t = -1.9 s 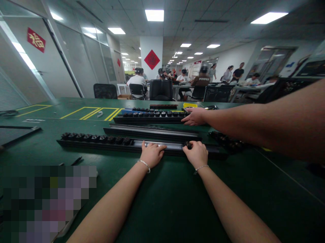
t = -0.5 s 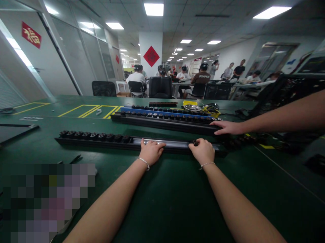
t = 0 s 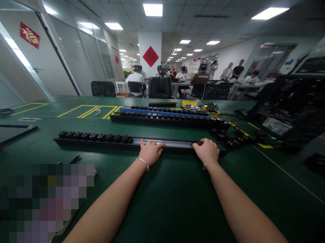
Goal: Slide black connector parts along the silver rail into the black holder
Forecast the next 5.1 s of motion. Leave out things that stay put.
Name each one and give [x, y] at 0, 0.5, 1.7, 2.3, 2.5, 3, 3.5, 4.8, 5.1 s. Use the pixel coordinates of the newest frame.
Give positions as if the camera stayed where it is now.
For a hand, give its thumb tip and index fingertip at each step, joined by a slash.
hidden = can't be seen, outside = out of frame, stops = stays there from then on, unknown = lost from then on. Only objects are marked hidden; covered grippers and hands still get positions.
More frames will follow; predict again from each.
black connector part: [200, 142] [206, 143] [213, 143] [216, 143] [216, 143] [220, 143] [224, 144] [248, 153] [247, 153]
right hand: [196, 144]/[199, 142] [202, 144]/[205, 142] [208, 144]/[213, 143] [211, 144]/[215, 143] [212, 144]/[216, 143] [214, 143]/[219, 143] [219, 144]/[224, 143] [240, 152]/[247, 153] [242, 152]/[248, 152]

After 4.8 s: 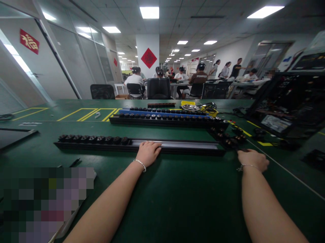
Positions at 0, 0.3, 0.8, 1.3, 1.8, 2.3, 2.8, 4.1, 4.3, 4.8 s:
black connector part: [126, 141] [126, 141] [126, 140] [126, 140] [128, 140] [132, 140] [135, 140] [140, 140] stops
left hand: [160, 148]/[161, 145] [154, 143]/[154, 142] [128, 140]/[122, 140] [128, 141]/[122, 140] [131, 140]/[125, 140] [134, 141]/[129, 141] [137, 141]/[132, 141] [143, 141]/[138, 141] [144, 141]/[139, 141] [146, 142]/[138, 141]
right hand: [239, 150]/[246, 151] [241, 150]/[247, 150] [211, 140]/[211, 144] [210, 141]/[210, 146] [209, 141]/[209, 146] [209, 141]/[209, 146] [204, 143]/[205, 148] stops

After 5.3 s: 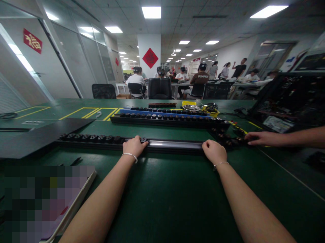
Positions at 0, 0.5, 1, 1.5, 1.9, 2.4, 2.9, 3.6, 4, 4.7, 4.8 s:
black connector part: [144, 140] [145, 140] [148, 140] [151, 141] [154, 141] [156, 141] [158, 142] [162, 142] [166, 141] stops
left hand: [148, 142]/[140, 141] [149, 142]/[143, 141] [151, 142]/[145, 141] [153, 142]/[148, 141] [154, 143]/[151, 141] [155, 144]/[154, 142] [155, 144]/[155, 142] [158, 146]/[159, 143] [159, 147]/[163, 144] [160, 148]/[160, 148] [160, 148]/[160, 148]
right hand: [205, 143]/[205, 148] [205, 144]/[204, 148] [205, 143]/[204, 148] [205, 143]/[204, 148] [205, 143]/[204, 148] [204, 143]/[204, 147] [177, 148]/[175, 142] [163, 145]/[164, 140] [164, 143]/[166, 140] stops

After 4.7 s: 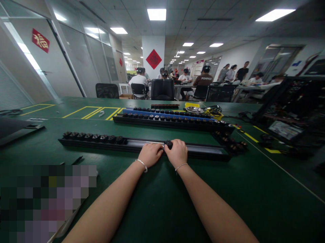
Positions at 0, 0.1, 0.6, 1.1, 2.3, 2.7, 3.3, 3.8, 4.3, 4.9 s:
black connector part: [169, 144] [169, 144] [174, 144] [179, 145] [180, 144] [183, 145] [187, 145] [188, 145] [191, 146] [191, 146]
right hand: [167, 145]/[170, 144] [167, 145]/[171, 144] [173, 145]/[175, 144] [177, 146]/[179, 145] [178, 145]/[180, 145] [181, 146]/[183, 145] [184, 146]/[186, 145] [186, 146]/[188, 146] [188, 146]/[190, 146] [188, 147]/[191, 146]

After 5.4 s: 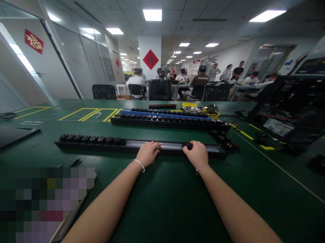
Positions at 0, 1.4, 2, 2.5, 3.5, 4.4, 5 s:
black connector part: [189, 145] [197, 145] [200, 145] [203, 145] [209, 146] [217, 145] [217, 146]
right hand: [187, 146]/[189, 146] [194, 146]/[199, 148] [197, 146]/[202, 147] [200, 146]/[206, 147] [205, 146]/[211, 147] [212, 146]/[218, 147] [212, 146]/[219, 147]

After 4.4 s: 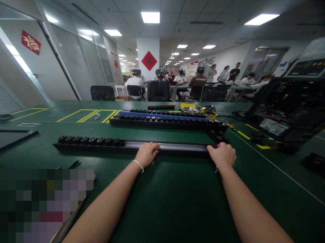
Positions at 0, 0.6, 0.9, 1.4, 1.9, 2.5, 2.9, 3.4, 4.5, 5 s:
black connector part: [214, 145] [215, 146] [216, 145] [216, 146] [219, 147] [222, 147] [227, 148] [237, 149] hidden hidden
left hand: [157, 151]/[160, 149] [157, 152]/[159, 149] [157, 151]/[159, 149] [157, 151]/[159, 149] [157, 151]/[159, 150] [156, 152]/[159, 149] [156, 152]/[159, 149] [156, 151]/[159, 149] [123, 141]/[118, 137] [122, 141]/[118, 135]
right hand: [210, 146]/[216, 147] [210, 146]/[217, 147] [210, 145]/[217, 147] [210, 146]/[218, 148] [212, 147]/[220, 149] [216, 146]/[223, 148] [220, 146]/[228, 149] [231, 148]/[238, 151] [193, 147]/[194, 151] unknown

